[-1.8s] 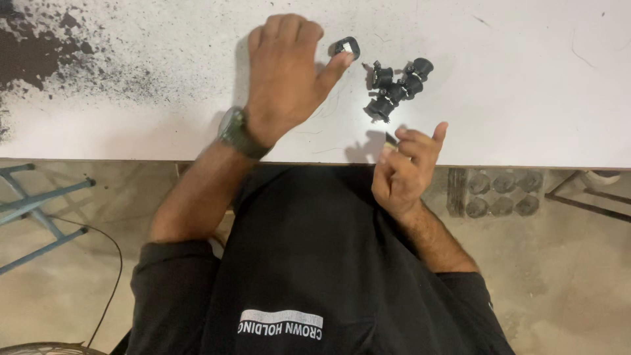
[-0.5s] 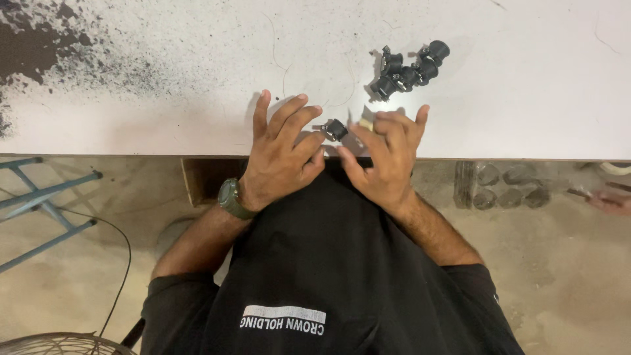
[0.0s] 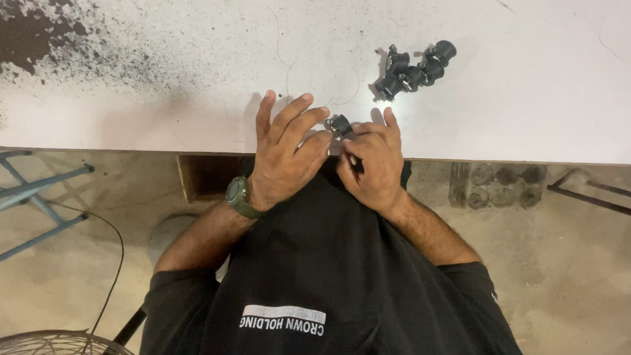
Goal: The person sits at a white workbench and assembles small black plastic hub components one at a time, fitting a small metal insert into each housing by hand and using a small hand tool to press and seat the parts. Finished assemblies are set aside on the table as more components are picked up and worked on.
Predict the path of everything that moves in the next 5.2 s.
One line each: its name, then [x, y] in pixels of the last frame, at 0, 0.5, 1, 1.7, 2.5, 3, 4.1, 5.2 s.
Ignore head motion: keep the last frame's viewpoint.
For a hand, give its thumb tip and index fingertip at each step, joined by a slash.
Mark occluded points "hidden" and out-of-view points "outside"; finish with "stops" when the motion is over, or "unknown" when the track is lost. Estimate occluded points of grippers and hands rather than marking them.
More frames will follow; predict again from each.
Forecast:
small blade tool with taped handle: [353, 161] [349, 161] [355, 151] [364, 135] [357, 124] [354, 117] hidden [334, 100]
left hand: [327, 137]/[325, 139] [326, 137]/[323, 136] [325, 138]/[326, 135] [316, 132]/[318, 115] [316, 138]/[319, 134] [312, 131]/[308, 131] [300, 125]/[300, 122] outside
right hand: [345, 150]/[348, 145] [342, 151]/[345, 147] [344, 144]/[340, 147] [352, 142]/[347, 137] [329, 141]/[340, 122] [336, 143]/[342, 128] [348, 116]/[340, 105] [326, 110]/[322, 101]

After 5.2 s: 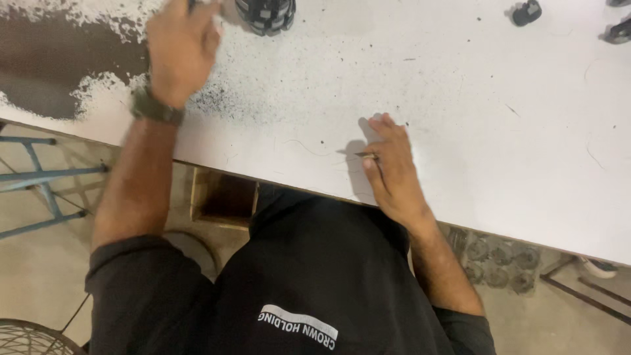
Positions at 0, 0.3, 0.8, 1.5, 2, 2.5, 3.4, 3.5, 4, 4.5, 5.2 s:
small blade tool with taped handle: [366, 155] [323, 225] [413, 174] [387, 175] [385, 179] [368, 216] [368, 215] [368, 219] [380, 195] [393, 170] [381, 177]
left hand: [241, 25]/[239, 1] [333, 132]/[346, 103] [356, 153]/[367, 122] [351, 196]/[366, 175] [354, 190]/[359, 183] [352, 191]/[353, 188] [354, 189]/[352, 190] [352, 189]/[350, 191] [353, 187]/[350, 188] [345, 174]/[358, 158] [352, 190]/[351, 189]
right hand: [357, 161]/[356, 154] [326, 230]/[324, 225] [417, 191]/[409, 186] [355, 199]/[376, 176] [359, 197]/[374, 180] [362, 207]/[371, 207] [362, 204]/[367, 206] [361, 206]/[366, 210] [361, 198]/[362, 201] [385, 186]/[382, 172] [358, 199]/[372, 186]

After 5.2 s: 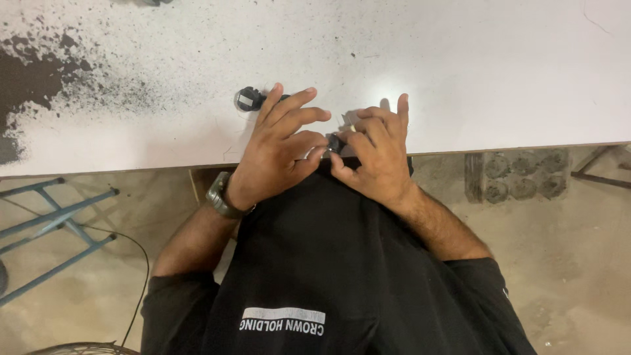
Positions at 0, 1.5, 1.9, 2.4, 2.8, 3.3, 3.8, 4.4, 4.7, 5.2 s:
small blade tool with taped handle: [350, 125] [353, 159] [357, 169] [388, 120] [343, 110] [360, 113] [351, 156] [348, 159] [346, 162] [359, 108]
black plastic hub: [334, 143] [333, 142] [330, 144] [405, 60] stops
black plastic hub: [283, 108] [283, 108] [283, 108] [283, 104] [323, 126] [329, 128] stops
left hand: [319, 149]/[316, 148] [323, 147]/[319, 145] [331, 152]/[326, 148] [306, 117]/[285, 90] [329, 139]/[325, 106] [319, 137]/[318, 135] [325, 141]/[322, 141] [321, 139]/[320, 138] [322, 138]/[322, 137] [317, 130]/[317, 115]
right hand: [333, 155]/[342, 138] [347, 162]/[348, 156] [349, 160]/[351, 159] [385, 130]/[384, 125] [329, 142]/[332, 114] [338, 142]/[346, 125] [342, 149]/[345, 145] [342, 151]/[343, 149] [339, 148]/[337, 150] [339, 142]/[346, 120]

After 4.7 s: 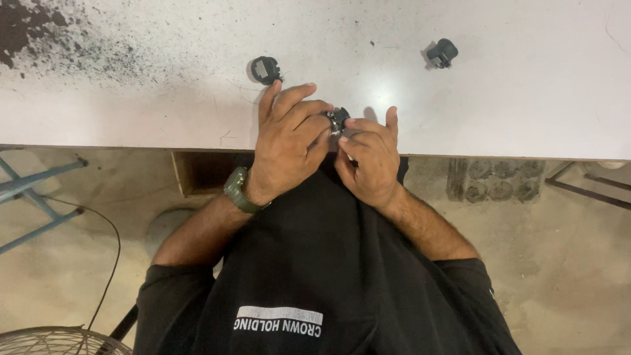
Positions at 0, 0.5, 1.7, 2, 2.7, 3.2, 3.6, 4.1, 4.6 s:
small blade tool with taped handle: [349, 156] [368, 100] [357, 164] [354, 162] [386, 115] [342, 92] [356, 106] [358, 110] [359, 112]
black plastic hub: [337, 119] [340, 117] [344, 131] [345, 132] [376, 99] [423, 60] stops
black plastic hub: [265, 70] [265, 70] [265, 70] [265, 70] [265, 70] [311, 107] [341, 123] stops
left hand: [327, 129]/[327, 127] [322, 119]/[325, 103] [328, 134]/[322, 133] [331, 138]/[324, 135] [318, 95]/[295, 85] [322, 113]/[320, 89] [321, 129]/[334, 116] [327, 131]/[333, 119] [331, 130]/[333, 121]
right hand: [342, 140]/[342, 143] [343, 134]/[353, 111] [344, 153]/[350, 151] [345, 152]/[350, 149] [382, 121]/[389, 115] [326, 135]/[332, 104] [336, 134]/[348, 117] [337, 137]/[352, 124] [337, 137]/[352, 124]

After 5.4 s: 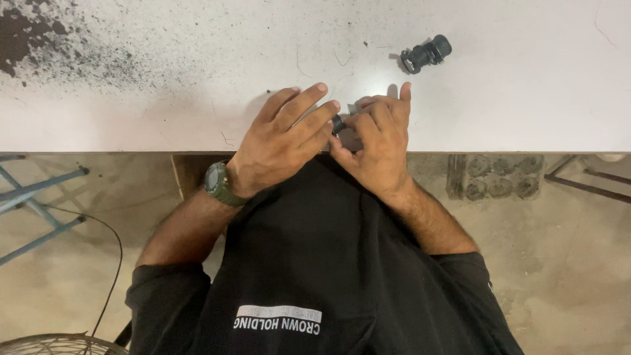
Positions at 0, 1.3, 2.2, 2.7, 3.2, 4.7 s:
small blade tool with taped handle: [352, 110] [359, 114] [343, 152] [343, 154] [339, 155] [346, 109]
left hand: [328, 132]/[326, 126] [317, 151]/[313, 139] [321, 129]/[319, 128] [328, 132]/[325, 130] [316, 132]/[315, 132] [309, 131]/[308, 125]
right hand: [332, 136]/[347, 123] [341, 138]/[352, 128] [335, 144]/[340, 140] [335, 146]/[338, 142] [331, 148]/[336, 150] [323, 138]/[333, 116]

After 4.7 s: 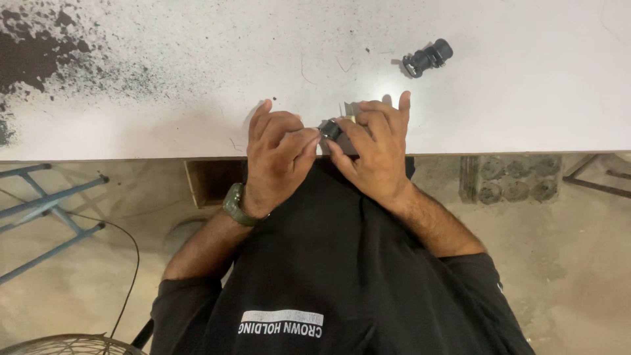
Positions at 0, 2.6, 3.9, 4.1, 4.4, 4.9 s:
small blade tool with taped handle: [351, 115] [294, 214] [373, 112] [378, 118] [386, 120] [369, 166]
right hand: [330, 144]/[338, 122] [298, 211]/[303, 203] [343, 142]/[357, 115] [351, 145]/[366, 124] [357, 152]/[369, 130] [359, 158]/[366, 156]

